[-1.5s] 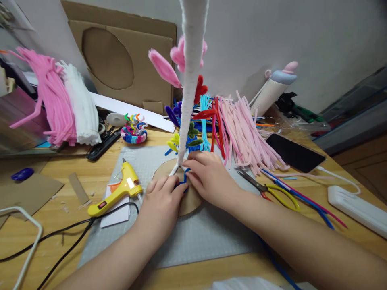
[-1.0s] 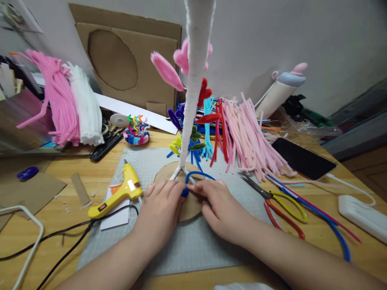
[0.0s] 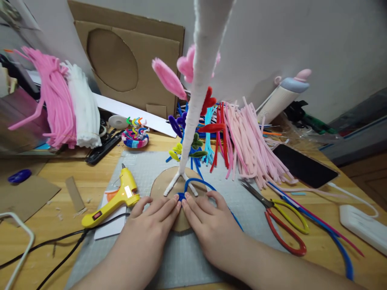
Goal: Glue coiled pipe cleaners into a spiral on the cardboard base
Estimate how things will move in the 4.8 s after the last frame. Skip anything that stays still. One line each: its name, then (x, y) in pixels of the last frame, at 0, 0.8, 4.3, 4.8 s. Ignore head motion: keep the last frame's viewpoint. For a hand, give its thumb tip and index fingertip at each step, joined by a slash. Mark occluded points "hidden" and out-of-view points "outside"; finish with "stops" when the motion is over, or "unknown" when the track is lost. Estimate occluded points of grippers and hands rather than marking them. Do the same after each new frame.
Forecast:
yellow hot glue gun: (123, 193) (123, 193) (158, 181) (153, 184)
left hand: (163, 224)/(183, 207) (166, 225)/(185, 208) (169, 179)/(151, 195) unknown

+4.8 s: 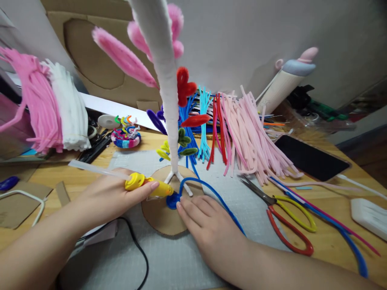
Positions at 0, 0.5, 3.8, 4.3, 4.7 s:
yellow hot glue gun: (140, 188) (134, 191) (103, 196) stops
coiled blue pipe cleaner: (191, 180) (190, 180) (214, 208) (194, 219) (169, 247)
right hand: (189, 222)/(176, 207) (191, 222)/(176, 206) (187, 234)/(179, 214) (184, 244)/(173, 215) outside

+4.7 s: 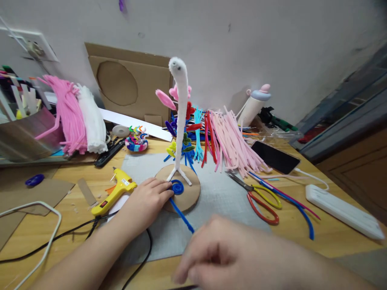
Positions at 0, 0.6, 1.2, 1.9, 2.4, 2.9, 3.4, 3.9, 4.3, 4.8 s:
coiled blue pipe cleaner: (178, 209) (178, 217) (174, 216) (176, 218) (182, 215) (187, 217) (184, 200) (178, 190) stops
left hand: (168, 198)/(175, 194) (169, 199)/(177, 196) (169, 205)/(175, 201) (172, 205)/(176, 204) (174, 208)/(180, 203) (178, 205)/(179, 205) (178, 202)/(181, 204) (171, 195)/(177, 191) (174, 200)/(178, 195) (164, 197)/(176, 185)
right hand: (188, 262)/(174, 270) (182, 192)/(179, 188) (181, 189)/(175, 188) (182, 191)/(172, 186) (181, 190)/(175, 191) (178, 205)/(174, 191) (191, 206)/(175, 190) (193, 200)/(174, 189) (186, 202)/(175, 191) (188, 199)/(175, 190)

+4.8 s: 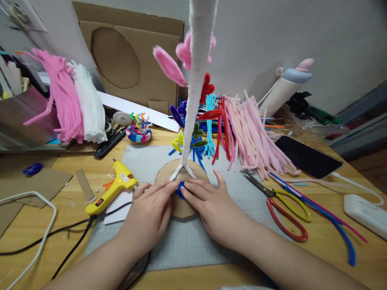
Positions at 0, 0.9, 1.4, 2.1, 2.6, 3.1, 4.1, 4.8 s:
left hand: (167, 199)/(181, 186) (172, 201)/(186, 185) (178, 201)/(189, 190) (178, 202)/(189, 190) (182, 199)/(192, 187) (171, 204)/(186, 188) (177, 206)/(188, 196) (182, 212)/(187, 203)
right hand: (195, 203)/(179, 191) (202, 205)/(181, 189) (203, 201)/(183, 196) (194, 197)/(189, 198) (199, 194)/(190, 194) (196, 199)/(191, 200) (196, 200)/(189, 201) (194, 205)/(181, 199)

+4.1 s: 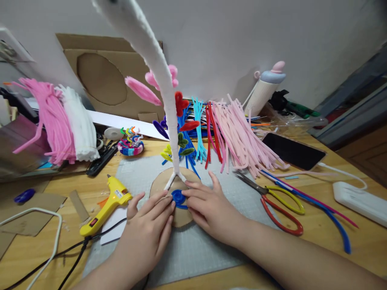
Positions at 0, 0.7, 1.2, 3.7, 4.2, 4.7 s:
yellow hot glue gun: (114, 197) (114, 197) (112, 200) (363, 230) (318, 227) (291, 226)
coiled blue pipe cleaner: (179, 199) (176, 202) (175, 205) (200, 237) (198, 235) (193, 225)
left hand: (171, 217)/(183, 205) (177, 222)/(182, 212) (103, 214)/(88, 217) (185, 232)/(182, 203) (175, 224)/(182, 204) (174, 203)/(178, 206)
right hand: (191, 208)/(184, 210) (189, 213)/(176, 209) (189, 213)/(175, 209) unknown

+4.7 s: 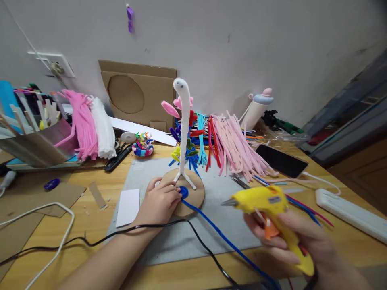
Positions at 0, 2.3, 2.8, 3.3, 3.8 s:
yellow hot glue gun: (269, 208) (226, 206) (213, 194) (207, 194) (208, 196)
coiled blue pipe cleaner: (197, 209) (193, 208) (192, 206) stops
left hand: (180, 195)/(183, 199) (149, 269)/(163, 251) (182, 195)/(186, 197) (181, 193)/(184, 195) (179, 194)/(185, 194)
right hand: (282, 217)/(265, 223) (223, 215)/(224, 226) (210, 205)/(212, 214) (203, 205)/(197, 195) (204, 203)/(198, 198)

